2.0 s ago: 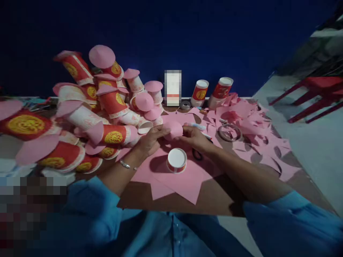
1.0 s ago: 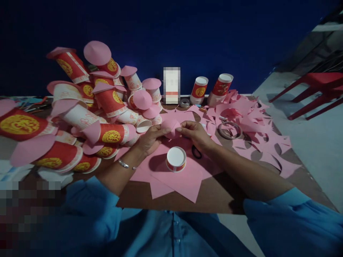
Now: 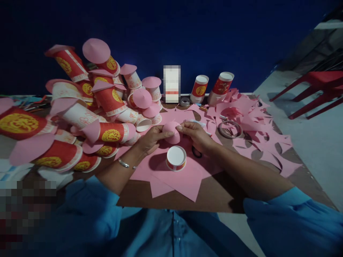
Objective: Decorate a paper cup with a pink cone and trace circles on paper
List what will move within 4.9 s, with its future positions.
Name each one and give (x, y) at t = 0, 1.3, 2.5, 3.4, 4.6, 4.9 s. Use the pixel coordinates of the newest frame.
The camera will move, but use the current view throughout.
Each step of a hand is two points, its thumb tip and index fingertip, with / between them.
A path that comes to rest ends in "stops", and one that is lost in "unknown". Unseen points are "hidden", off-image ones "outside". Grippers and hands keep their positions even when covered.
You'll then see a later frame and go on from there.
left hand: (176, 133)/(176, 128) (174, 128)/(171, 135) (172, 128)/(169, 133) (170, 125)/(166, 130) (172, 128)/(169, 132) (172, 128)/(169, 133)
right hand: (175, 127)/(181, 134) (173, 134)/(173, 125) (174, 132)/(177, 131) (175, 129)/(179, 132) (175, 129)/(179, 129) (176, 129)/(180, 120)

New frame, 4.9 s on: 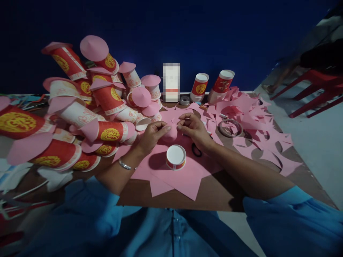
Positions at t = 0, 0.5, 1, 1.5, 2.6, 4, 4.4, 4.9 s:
left hand: (172, 127)/(168, 132) (178, 136)/(175, 130) (174, 130)/(173, 129) (177, 134)/(174, 135) (170, 125)/(165, 129) (168, 122)/(163, 125) stops
right hand: (175, 128)/(180, 119) (177, 125)/(181, 118) (177, 127)/(180, 118) (174, 130)/(176, 121) (178, 120)/(183, 130) (178, 120)/(181, 126) (174, 127)/(183, 134) (176, 125)/(183, 132)

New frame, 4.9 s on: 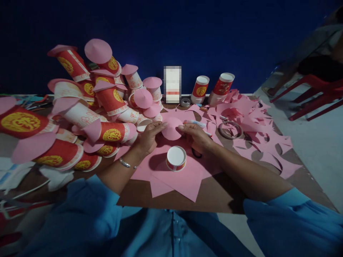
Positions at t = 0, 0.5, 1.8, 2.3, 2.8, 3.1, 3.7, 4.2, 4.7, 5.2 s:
left hand: (170, 124)/(163, 128) (168, 123)/(162, 127) (166, 122)/(161, 126) (164, 120)/(161, 123) (168, 123)/(163, 129) (168, 124)/(163, 128) (168, 124)/(162, 127) (172, 128)/(170, 129) (171, 127)/(166, 132) (171, 127)/(167, 131)
right hand: (177, 126)/(184, 133) (179, 123)/(182, 129) (181, 121)/(186, 128) (184, 118)/(184, 128) (177, 127)/(183, 132) (178, 127)/(183, 132) (178, 128)/(182, 133) (175, 129)/(181, 132) (171, 134)/(176, 136) (175, 129)/(179, 133)

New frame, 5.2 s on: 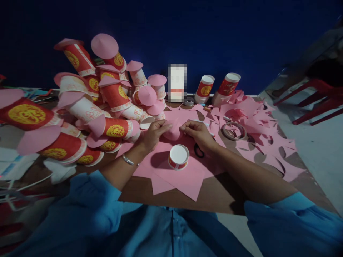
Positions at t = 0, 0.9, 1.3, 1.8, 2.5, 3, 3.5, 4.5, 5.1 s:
pink paper cone: (173, 130) (175, 130) (176, 129) (177, 130) (176, 129) (177, 125) (178, 121) stops
left hand: (175, 125)/(170, 129) (178, 129)/(175, 130) (177, 128)/(176, 128) (176, 126)/(169, 130) (174, 123)/(170, 127) (173, 119)/(166, 127) (175, 120)/(170, 128) (170, 138)/(168, 133) (170, 140)/(172, 136)
right hand: (178, 127)/(182, 132) (180, 125)/(183, 130) (180, 126)/(185, 132) (184, 119)/(187, 130) (180, 125)/(187, 132) (186, 118)/(189, 127) (190, 121)/(189, 121) (190, 121)/(188, 120) (217, 122)/(215, 123)

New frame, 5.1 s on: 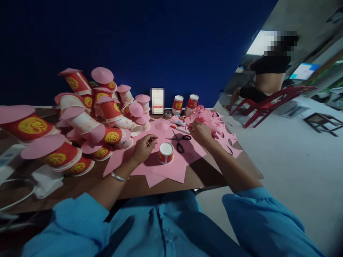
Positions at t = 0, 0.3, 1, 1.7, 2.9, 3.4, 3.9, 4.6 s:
red paper cup with gold emblem: (166, 153) (166, 153) (166, 153) (166, 153) (160, 143) (153, 135) stops
white marker with red end: (182, 131) (182, 129) (164, 133) (181, 123) (177, 124) (177, 110) (173, 125) (169, 130)
red marker cap: (174, 126) (174, 126) (154, 135) (154, 139) hidden hidden hidden hidden
left hand: (157, 142)/(158, 139) (155, 140)/(156, 138) (156, 139)/(153, 130) (155, 139)/(156, 137) (160, 149)/(162, 138) (149, 136)/(155, 132) (162, 144)/(160, 133) (162, 148)/(155, 131)
right hand: (189, 126)/(188, 128) (185, 130)/(186, 131) (163, 132)/(165, 134) (179, 121)/(178, 119) (174, 124)/(174, 122) (179, 106)/(178, 108) (169, 121)/(168, 125) (165, 127)/(165, 133)

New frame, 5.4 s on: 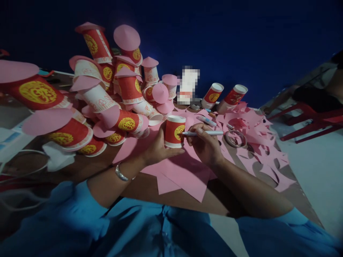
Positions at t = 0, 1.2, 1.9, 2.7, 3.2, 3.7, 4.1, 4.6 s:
white marker with red end: (203, 133) (203, 156) (206, 171) (204, 169) (205, 170) (210, 172) (207, 170) (205, 170)
left hand: (184, 151)/(174, 122) (184, 149)/(177, 124) (188, 153)/(177, 130) (190, 154)/(178, 129) (191, 157)/(180, 130) (184, 156)/(181, 132) stops
right hand: (196, 128)/(194, 132) (189, 150)/(188, 146) (193, 158)/(190, 160) (190, 156)/(189, 159) (190, 160)/(189, 163) (194, 160)/(192, 163) (191, 158)/(189, 158) (191, 157)/(188, 159)

